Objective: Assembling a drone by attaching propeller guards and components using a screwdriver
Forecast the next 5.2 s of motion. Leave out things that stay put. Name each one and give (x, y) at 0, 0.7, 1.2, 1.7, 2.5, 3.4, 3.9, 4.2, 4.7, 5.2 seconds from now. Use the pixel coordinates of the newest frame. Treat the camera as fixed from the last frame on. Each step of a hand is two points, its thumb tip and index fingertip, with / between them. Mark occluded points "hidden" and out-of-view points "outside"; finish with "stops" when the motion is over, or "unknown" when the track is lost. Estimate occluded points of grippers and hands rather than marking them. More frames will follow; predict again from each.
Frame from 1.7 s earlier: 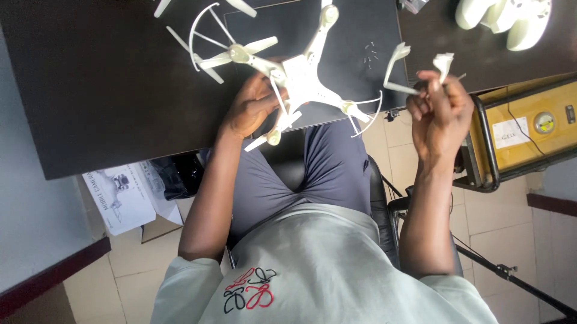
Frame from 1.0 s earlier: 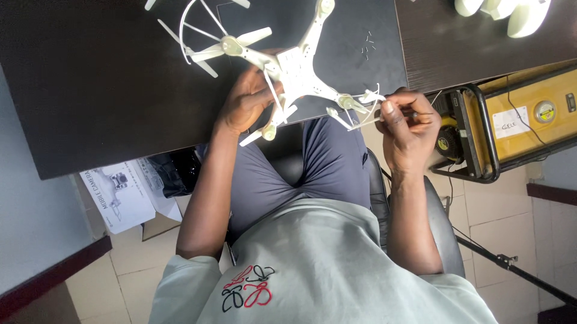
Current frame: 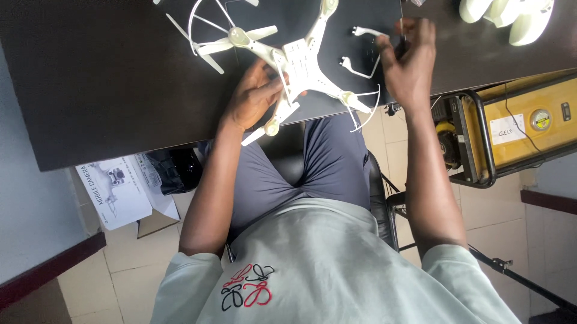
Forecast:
white U-shaped landing skid: (376, 54) (376, 56) (374, 53) (395, 51) (352, 60) (392, 63) (391, 72) (393, 70) (361, 55) (351, 56)
right hand: (382, 36)/(399, 27) (397, 40)/(409, 42) (382, 67)/(379, 66) (398, 67)/(404, 56) (354, 84)/(357, 81) (375, 90)/(379, 88) (378, 97)/(380, 97) (370, 105)/(380, 95) (343, 91)/(354, 85) (340, 88)/(345, 86)

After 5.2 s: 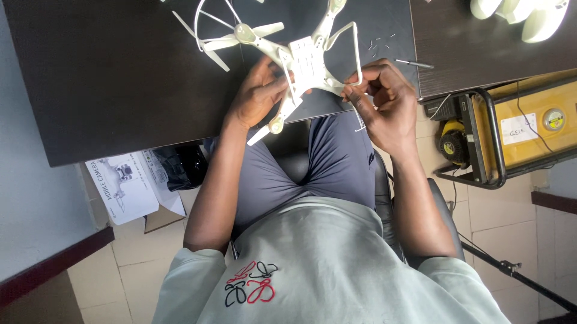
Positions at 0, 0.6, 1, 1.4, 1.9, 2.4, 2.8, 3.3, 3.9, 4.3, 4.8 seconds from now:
white quadcopter drone: (307, 63) (307, 63) (307, 63) (307, 62) (307, 61) (306, 60) (306, 63) (306, 68) (310, 77) (312, 63) (320, 54)
white U-shaped landing skid: (357, 52) (351, 52) (348, 52) (347, 51) (353, 43) (349, 47) (348, 51) (349, 50) (335, 54) (346, 37) (364, 57)
left hand: (291, 78)/(292, 60) (290, 77)/(292, 57) (290, 78)/(292, 57) (291, 79)/(291, 48) (292, 77)/(291, 52) (292, 79)/(292, 51) (293, 81)/(290, 54) (294, 88)/(291, 52) (296, 97)/(295, 60) (297, 79)/(297, 45) (303, 66)/(305, 42)
right hand: (345, 85)/(351, 83) (344, 84)/(350, 88) (343, 81)/(353, 90) (343, 80)/(351, 88) (336, 76)/(341, 78) (331, 74)/(336, 75) (328, 77)/(334, 76) (335, 60)/(359, 31) (338, 55)/(328, 43) (344, 41)/(336, 33) (351, 29)/(349, 30)

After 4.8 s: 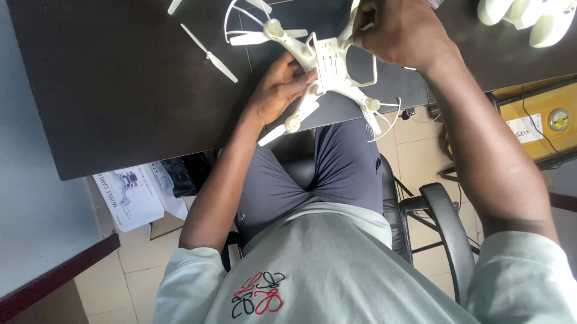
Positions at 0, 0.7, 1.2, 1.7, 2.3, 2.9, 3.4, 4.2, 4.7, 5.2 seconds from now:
white quadcopter drone: (330, 65) (328, 63) (329, 66) (330, 67) (329, 67) (327, 65) (325, 63) (323, 63) (321, 61) (308, 53)
white U-shaped landing skid: (374, 67) (370, 68) (368, 56) (369, 57) (365, 56) (364, 51) (360, 55) (368, 47) (360, 45) (341, 21)
left hand: (314, 77)/(315, 53) (313, 74)/(315, 53) (313, 77)/(313, 53) (312, 77)/(314, 55) (312, 77)/(313, 56) (311, 77)/(310, 61) (306, 78)/(307, 56) (309, 77)/(306, 51) (305, 76)/(302, 46) (293, 71)/(293, 52)
right hand: (361, 39)/(359, 40) (340, 49)/(352, 39) (392, 21)/(380, 17) (343, 44)/(348, 41) (338, 42)/(342, 44) (335, 44)/(338, 46) (375, 89)/(374, 79) (349, 77)/(353, 69) (411, 94)/(414, 68) (447, 79)/(448, 84)

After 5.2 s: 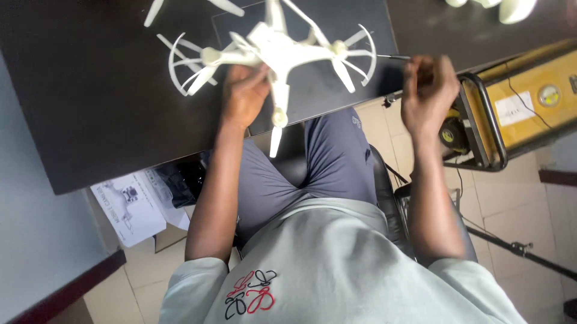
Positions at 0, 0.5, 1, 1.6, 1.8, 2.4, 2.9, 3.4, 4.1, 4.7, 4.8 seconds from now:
white quadcopter drone: (275, 50) (251, 39) (254, 38) (265, 47) (263, 53) stops
white U-shaped landing skid: (302, 15) outside outside outside (272, 5) (272, 10) stops
small dark screwdriver: (398, 57) (392, 55) (379, 24) (363, 33) (364, 37) (364, 53) (365, 71) (382, 54) (403, 70) (400, 71) (397, 72)
tiny silver screw: hidden hidden hidden (353, 42) (353, 46) (353, 63) (354, 81) (360, 79) (370, 74) (367, 78) (365, 78)
left hand: (265, 69)/(263, 51) (246, 60)/(241, 37) (256, 57)/(250, 39) (268, 62)/(277, 62) (264, 77)/(273, 67) (289, 99)/(290, 109) (347, 88)/(349, 73) (337, 54)/(343, 51) (360, 75)/(361, 60) (356, 77)/(357, 67) (354, 78)/(354, 67)
right hand: (413, 62)/(415, 67) (396, 65)/(401, 49) (384, 35)/(377, 28) (367, 35)/(361, 35) (375, 29)/(367, 27) (373, 78)/(370, 83) (351, 84)/(343, 82) (403, 46)/(366, 39) (386, 73)/(394, 73) (379, 77)/(387, 76) (377, 77)/(383, 74)

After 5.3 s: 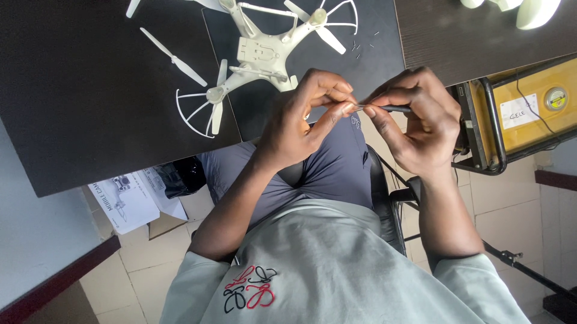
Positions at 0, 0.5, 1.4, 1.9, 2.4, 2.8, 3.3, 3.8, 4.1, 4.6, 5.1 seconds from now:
white quadcopter drone: (262, 54) (262, 54) (262, 54) (262, 54) (262, 54) (260, 62) (262, 70) (276, 65) (297, 76) (292, 70) (300, 72)
white U-shaped landing skid: (266, 10) (266, 10) (266, 10) (266, 10) (266, 10) (259, 15) (263, 29) (274, 14) (297, 31) stops
small dark screwdriver: (386, 107) (352, 100) (350, 121) (350, 83) (314, 37) (321, 41) (358, 60) (387, 59) (367, 41) (334, 47) (327, 50)
tiny silver screw: (355, 104) (336, 101) (326, 123) (320, 85) (323, 76) (325, 68) (327, 60) (352, 58) (337, 47) hidden hidden
left hand: (347, 106)/(345, 91) (327, 102)/(318, 88) (320, 124)/(307, 98) (301, 90)/(283, 64) (202, 43)/(221, 32) (232, 50)/(243, 42) (252, 114)/(231, 10) (284, 99)/(240, 16) (303, 110)/(271, 36) (272, 46)/(282, 48) (298, 56)/(304, 22)
right hand: (366, 103)/(373, 100) (346, 100)/(348, 93) (323, 118)/(329, 123) (333, 80)/(327, 85) (304, 35)/(302, 33) (311, 39)/(307, 39) (342, 59)/(334, 61) (367, 57)/(361, 57) (348, 42)/(342, 41) (325, 46)/(320, 47) (312, 47)/(314, 43)

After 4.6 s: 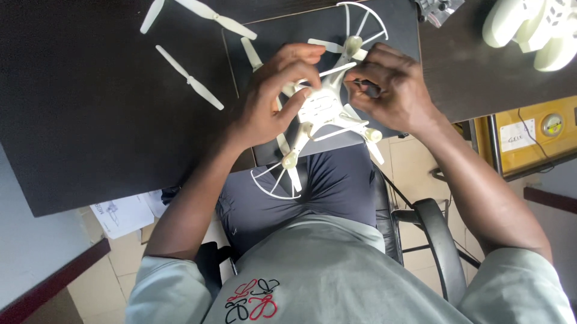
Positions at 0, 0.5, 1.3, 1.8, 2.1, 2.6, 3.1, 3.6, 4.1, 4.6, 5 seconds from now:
white quadcopter drone: (319, 105) (325, 105) (327, 111) (326, 110) (327, 109) (327, 109) (325, 117) (324, 113) (326, 104) (324, 100) (321, 100)
white U-shaped landing skid: (334, 71) (332, 69) (325, 70) (325, 67) (324, 67) (324, 66) (325, 77) (325, 71) (326, 55) (324, 57) (321, 57)
small dark screwdriver: (362, 84) (357, 87) (350, 85) (355, 84) (357, 84) (355, 83) (354, 84) (355, 84) (355, 86) (396, 86) (380, 100)
left hand: (306, 88)/(316, 90) (327, 93)/(340, 63) (331, 87)/(321, 56) (330, 88)/(320, 60) (332, 86)/(322, 61) (330, 86)/(323, 62) (310, 99)/(312, 102) (329, 104)/(323, 77) (334, 81)/(335, 71) (332, 81)/(335, 75) (328, 84)/(331, 74)
right hand: (353, 81)/(348, 82) (341, 83)/(344, 79) (348, 85)/(343, 80) (356, 86)/(346, 84) (347, 82)/(341, 80) (343, 83)/(340, 80) (352, 87)/(347, 85) (345, 85)/(343, 83) (341, 86)/(341, 81) (390, 83)/(388, 82) (371, 100)/(376, 95)

